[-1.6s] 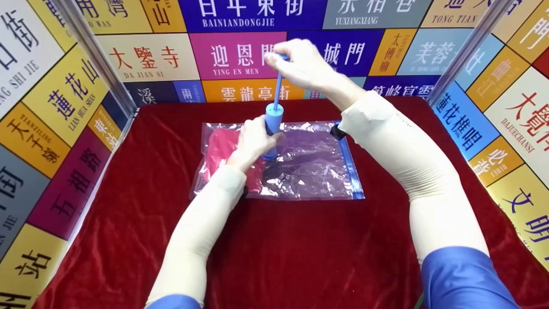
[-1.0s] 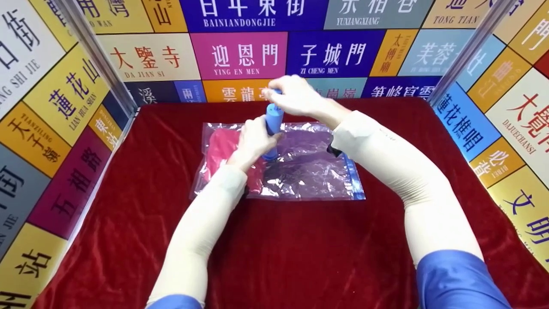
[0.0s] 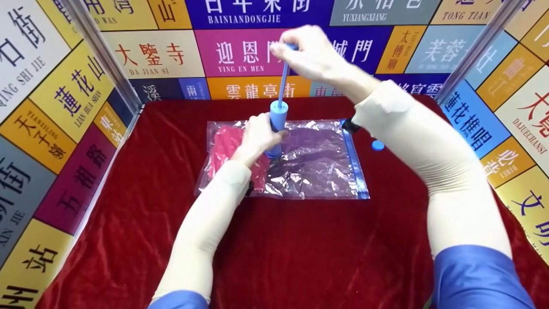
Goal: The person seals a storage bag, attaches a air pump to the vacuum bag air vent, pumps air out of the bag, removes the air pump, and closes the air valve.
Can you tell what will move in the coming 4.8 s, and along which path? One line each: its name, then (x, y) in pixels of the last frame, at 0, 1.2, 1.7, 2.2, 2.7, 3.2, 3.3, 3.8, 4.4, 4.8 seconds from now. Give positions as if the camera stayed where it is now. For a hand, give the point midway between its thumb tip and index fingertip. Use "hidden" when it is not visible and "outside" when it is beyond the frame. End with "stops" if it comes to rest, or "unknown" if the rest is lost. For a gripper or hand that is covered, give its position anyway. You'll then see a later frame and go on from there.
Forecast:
right hand: (286, 53) (282, 38) (279, 63) (279, 84) (276, 95) (275, 98) (276, 95) (277, 68) (279, 50) (282, 48)

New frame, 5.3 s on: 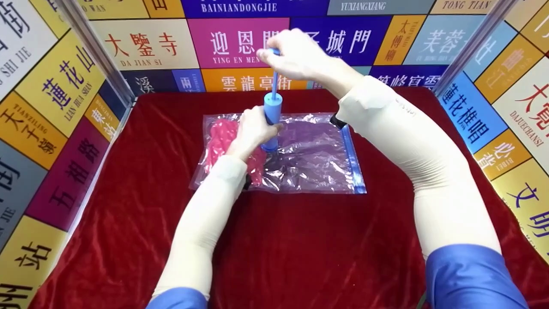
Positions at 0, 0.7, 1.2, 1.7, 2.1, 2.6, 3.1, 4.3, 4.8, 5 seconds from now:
right hand: (273, 56) (272, 82) (266, 89) (273, 81) (280, 65) (283, 44) (284, 27) (275, 69) (272, 89) (273, 91)

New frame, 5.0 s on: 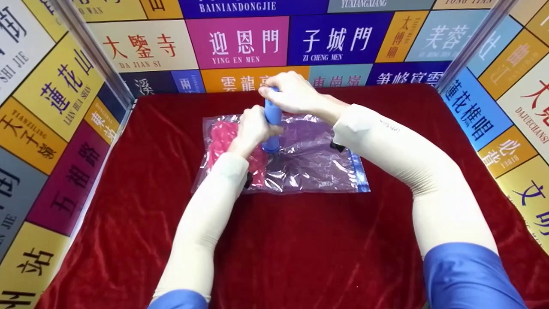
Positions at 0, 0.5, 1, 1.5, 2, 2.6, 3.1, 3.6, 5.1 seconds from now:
right hand: (273, 92) (274, 82) (274, 80) (275, 86) (277, 72) (279, 55) (282, 37) (282, 23) (273, 94)

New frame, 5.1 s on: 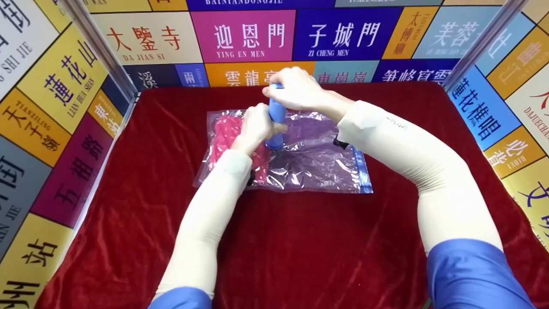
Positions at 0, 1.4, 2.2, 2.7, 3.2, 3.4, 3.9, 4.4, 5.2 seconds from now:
right hand: (279, 89) (284, 67) (277, 86) (281, 84) (279, 66) (282, 57) (285, 39) (286, 22) (283, 56)

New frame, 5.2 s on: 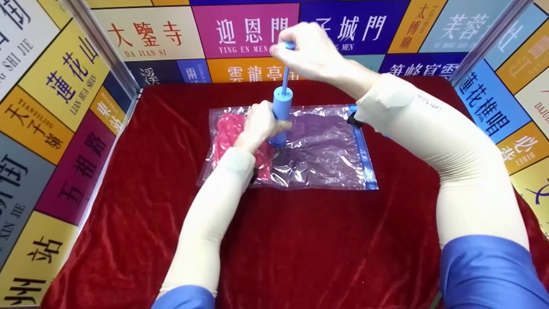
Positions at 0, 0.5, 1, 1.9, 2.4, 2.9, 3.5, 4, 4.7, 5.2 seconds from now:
left hand: (291, 118) (291, 118) (291, 118) (281, 139) stops
right hand: (288, 51) (285, 79) (280, 89) (279, 93) (278, 94) (284, 104) stops

